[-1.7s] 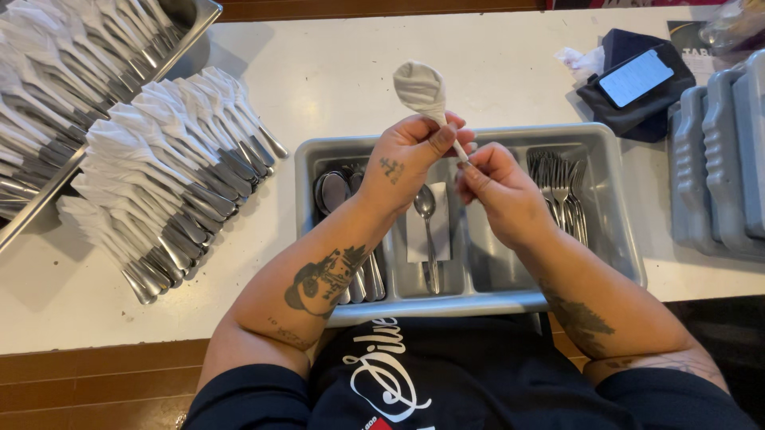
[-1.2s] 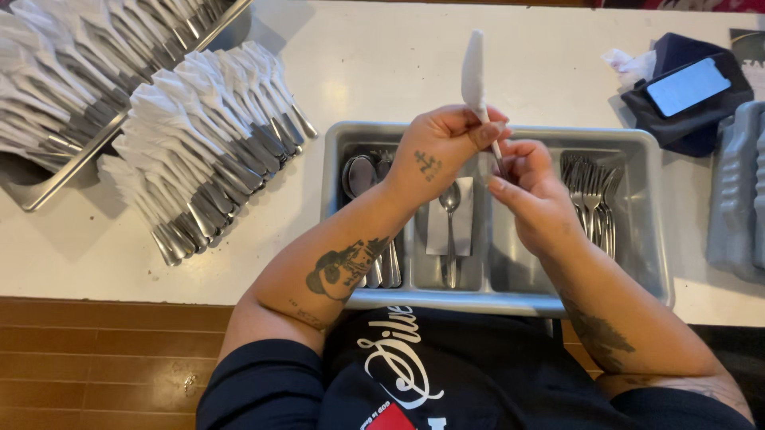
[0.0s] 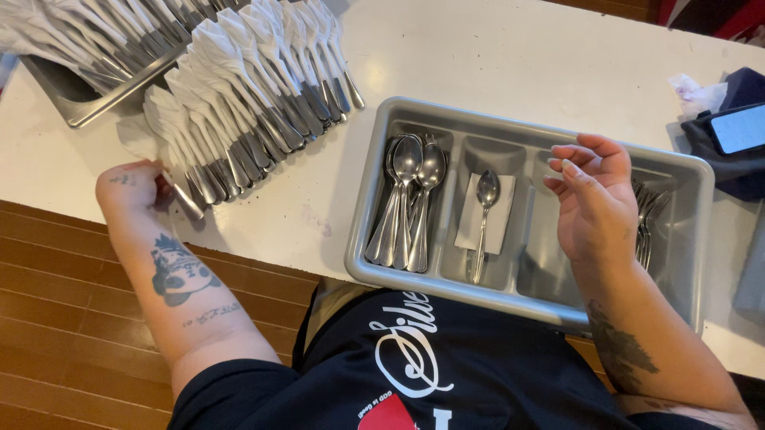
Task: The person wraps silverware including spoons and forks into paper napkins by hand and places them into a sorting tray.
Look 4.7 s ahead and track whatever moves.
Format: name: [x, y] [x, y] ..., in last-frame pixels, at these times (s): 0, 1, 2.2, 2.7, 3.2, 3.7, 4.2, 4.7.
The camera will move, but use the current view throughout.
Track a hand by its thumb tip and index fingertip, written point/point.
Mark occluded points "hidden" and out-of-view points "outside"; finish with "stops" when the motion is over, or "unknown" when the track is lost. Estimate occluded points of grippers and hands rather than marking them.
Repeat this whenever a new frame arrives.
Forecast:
napkin-wrapped silverware set: [171, 182] [197, 207] stops
small metal spoon: [484, 217] [484, 217] [606, 149] [608, 150] [598, 155] [546, 193] [518, 190] [495, 225]
white paper napkins: [485, 213] [485, 213] [485, 213] [486, 226] [488, 224] [500, 192] [498, 179] [506, 176]
left hand: [158, 156]/[157, 158] [481, 176]/[487, 142] [486, 214]/[476, 206] [474, 205]/[464, 204] [475, 205]/[472, 198] [473, 180]/[484, 178] [466, 165]/[482, 161] [475, 165]/[484, 163]
right hand: [573, 169]/[586, 138] [583, 150]/[597, 126] [605, 153]/[601, 134] [600, 157]/[600, 134] [589, 161]/[584, 138] [544, 192]/[558, 145] [490, 232]/[495, 212] [530, 209]/[539, 201]

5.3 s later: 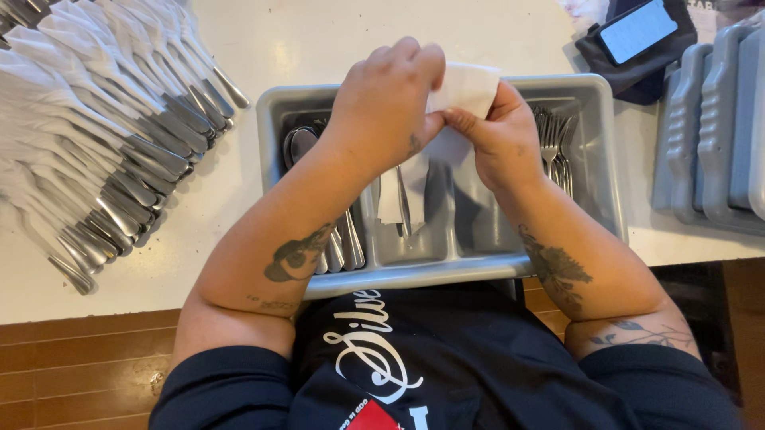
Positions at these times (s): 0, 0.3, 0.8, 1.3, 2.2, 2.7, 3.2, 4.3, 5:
white paper napkins: [460, 98] [485, 86] [492, 92] [493, 94] [468, 73] [472, 81] [473, 87] [469, 91] [471, 85]
left hand: [437, 117]/[426, 80] [460, 117]/[459, 50] [461, 100]/[471, 49] [458, 98]/[469, 52] [436, 57]/[448, 65] [441, 62]/[463, 55] [448, 110]/[478, 44] [451, 101]/[477, 27] [466, 86]/[480, 31]
right hand: [451, 111]/[455, 84] [483, 94]/[490, 66] [493, 90]/[495, 66] [497, 91]/[498, 67] [501, 85]/[501, 78] [505, 88]/[496, 71] [493, 95]/[495, 66] [488, 98]/[491, 72] [487, 97]/[495, 73]

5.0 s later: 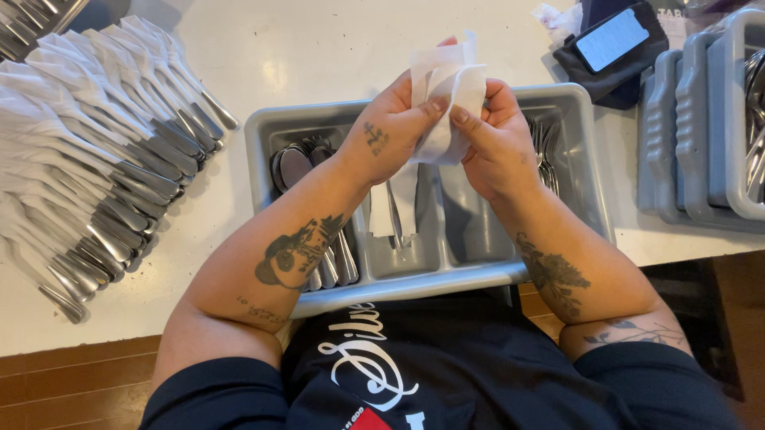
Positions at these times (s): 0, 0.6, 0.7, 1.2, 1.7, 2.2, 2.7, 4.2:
white paper napkins: [447, 98] [433, 80] [465, 86] [434, 94] [438, 94] [446, 77] [339, 7] [415, 36]
left hand: [443, 99]/[453, 47] [396, 64]/[402, 17] [356, 48]/[366, 20] [413, 71]/[418, 13] [419, 123]/[430, 22] [447, 107]/[435, 26] [363, 13]/outside [420, 68]/[421, 8]
right hand: [463, 109]/[470, 86] [499, 85]/[494, 83] [502, 84]/[495, 78] [470, 108]/[466, 93] [460, 116]/[467, 89] [455, 125]/[457, 105] [391, 175]/[399, 161] [529, 181]/[533, 170]

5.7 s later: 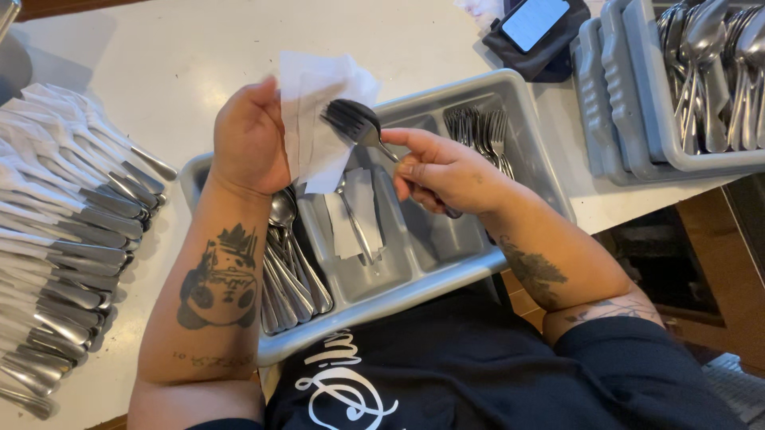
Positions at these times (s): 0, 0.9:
left hand: [265, 78]/[332, 84] [289, 95]/[330, 90]

